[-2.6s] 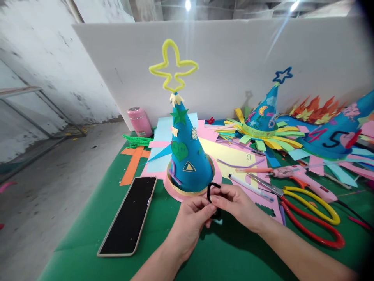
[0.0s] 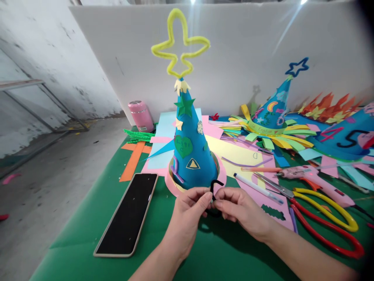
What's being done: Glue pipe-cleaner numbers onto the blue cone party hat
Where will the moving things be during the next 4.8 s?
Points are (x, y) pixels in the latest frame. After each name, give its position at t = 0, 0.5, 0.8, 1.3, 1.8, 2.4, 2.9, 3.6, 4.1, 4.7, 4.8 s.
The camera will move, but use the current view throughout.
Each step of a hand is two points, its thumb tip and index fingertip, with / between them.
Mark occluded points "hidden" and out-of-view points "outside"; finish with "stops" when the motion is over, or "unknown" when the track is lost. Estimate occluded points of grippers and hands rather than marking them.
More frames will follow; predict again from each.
black pipe-cleaner number: (213, 195) (219, 192) (220, 192) (219, 189) (216, 187) (219, 182) (218, 187) (216, 189) (216, 189) (220, 208) (222, 207)
left hand: (213, 194)/(214, 198) (215, 197)/(214, 206) (215, 198)/(214, 208) (216, 197)/(216, 206) (218, 199)/(221, 207) (218, 199)/(224, 196) (218, 205)/(222, 207) (214, 199)/(219, 207) (213, 195)/(215, 197) (221, 203)/(219, 212) (221, 204)/(219, 214)
right hand: (213, 201)/(218, 210) (219, 196)/(228, 206) (220, 196)/(231, 205) (218, 194)/(222, 203) (219, 192)/(216, 202) (222, 187)/(220, 196) (222, 192)/(222, 203) (221, 193)/(219, 205) (221, 194)/(217, 203) (224, 186)/(222, 193) (224, 187)/(223, 196)

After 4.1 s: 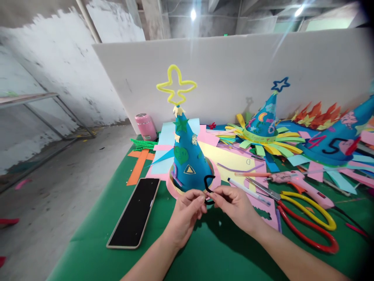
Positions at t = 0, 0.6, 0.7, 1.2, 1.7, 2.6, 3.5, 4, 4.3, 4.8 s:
black pipe-cleaner number: (208, 190) (212, 207) (213, 206) (213, 208) (212, 214) (212, 202) (204, 192) (209, 208) (208, 208) (205, 202)
left hand: (205, 196)/(207, 197) (212, 202)/(211, 210) (212, 203)/(211, 212) (213, 204)/(210, 214) (213, 207)/(208, 216) (207, 197)/(212, 211) (207, 197)/(208, 200) (211, 201)/(209, 211) (209, 202)/(206, 213) (206, 197)/(205, 208)
right hand: (212, 195)/(209, 203) (215, 188)/(213, 195) (215, 189)/(214, 197) (214, 190)/(214, 197) (213, 193)/(216, 200) (216, 185)/(217, 193) (207, 198)/(207, 203) (213, 190)/(213, 197) (211, 193)/(218, 203) (216, 186)/(211, 192)

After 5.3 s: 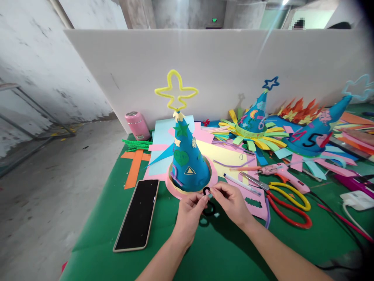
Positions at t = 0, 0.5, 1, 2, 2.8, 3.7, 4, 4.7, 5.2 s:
black pipe-cleaner number: (209, 201) (208, 199) (208, 198) (208, 206) (207, 209) (231, 208) (231, 204) (226, 199) (224, 199)
pink hot glue gun: (282, 172) (282, 172) (282, 172) (282, 171) (296, 167) (243, 173) (244, 169) (237, 171) (235, 171)
left hand: (209, 196)/(209, 205) (206, 195)/(209, 202) (210, 197)/(210, 203) (209, 209)/(208, 213) (207, 205)/(208, 211) (230, 202)/(230, 212) (223, 198)/(225, 206) (223, 202)/(225, 206) (220, 200)/(223, 205)
right hand: (213, 189)/(212, 197) (216, 186)/(218, 196) (216, 186)/(214, 192) (293, 181)/(295, 174) (299, 180)/(302, 173) (236, 192)/(238, 188) (234, 187)/(238, 183) (231, 192)/(235, 187) (229, 192)/(232, 185)

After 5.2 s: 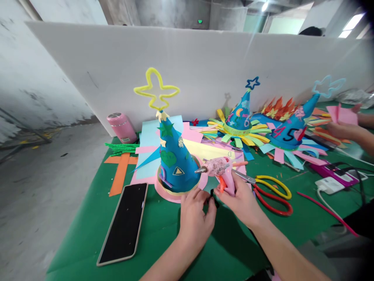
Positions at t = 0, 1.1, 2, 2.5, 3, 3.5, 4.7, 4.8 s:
black pipe-cleaner number: (213, 197) (214, 200) (208, 198) (204, 200) (201, 201) (203, 204) (200, 204) (200, 205)
pink hot glue gun: (221, 169) (232, 162) (218, 184) (223, 177) (242, 179) (234, 179) (243, 190) (242, 191)
left hand: (210, 199)/(212, 203) (214, 197)/(211, 205) (208, 195)/(208, 204) (203, 195)/(203, 200) (203, 195)/(200, 203) (205, 198)/(203, 204) (201, 197)/(199, 203) (201, 197)/(199, 204)
right hand: (217, 189)/(220, 183) (225, 182)/(226, 178) (212, 202)/(216, 196) (223, 195)/(220, 189) (243, 195)/(242, 188) (236, 196)/(236, 190) (244, 208)/(237, 190) (244, 209)/(237, 190)

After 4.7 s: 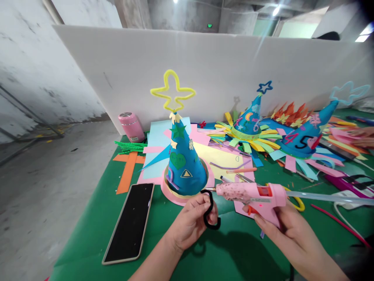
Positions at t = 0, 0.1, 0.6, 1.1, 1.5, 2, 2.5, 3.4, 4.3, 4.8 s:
pink hot glue gun: (255, 197) (255, 199) (253, 201) (255, 202) (257, 202) (259, 202) (256, 202) (261, 206) (263, 211) (266, 217)
right hand: (256, 217)/(249, 197) (257, 219)/(248, 198) (259, 224)/(250, 203) (260, 225)/(252, 203) (263, 225)/(254, 201) (267, 226)/(259, 204) (263, 224)/(253, 203) (269, 230)/(260, 207) (271, 235)/(262, 213) (274, 243)/(264, 218)

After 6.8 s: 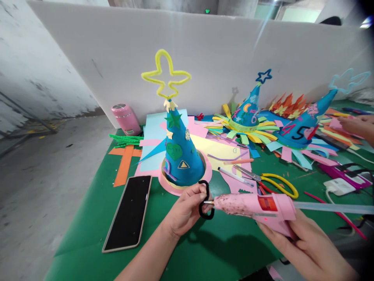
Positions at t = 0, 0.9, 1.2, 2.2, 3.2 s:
pink hot glue gun: (259, 209) (255, 213) (257, 216) (261, 217) (266, 211)
left hand: (208, 193)/(206, 196) (207, 192)/(205, 197) (206, 192)/(202, 196) (204, 190)/(199, 195) (202, 190)/(198, 196)
right hand: (267, 233)/(259, 209) (265, 237)/(256, 215) (267, 241)/(257, 217) (269, 240)/(259, 216) (273, 235)/(264, 209)

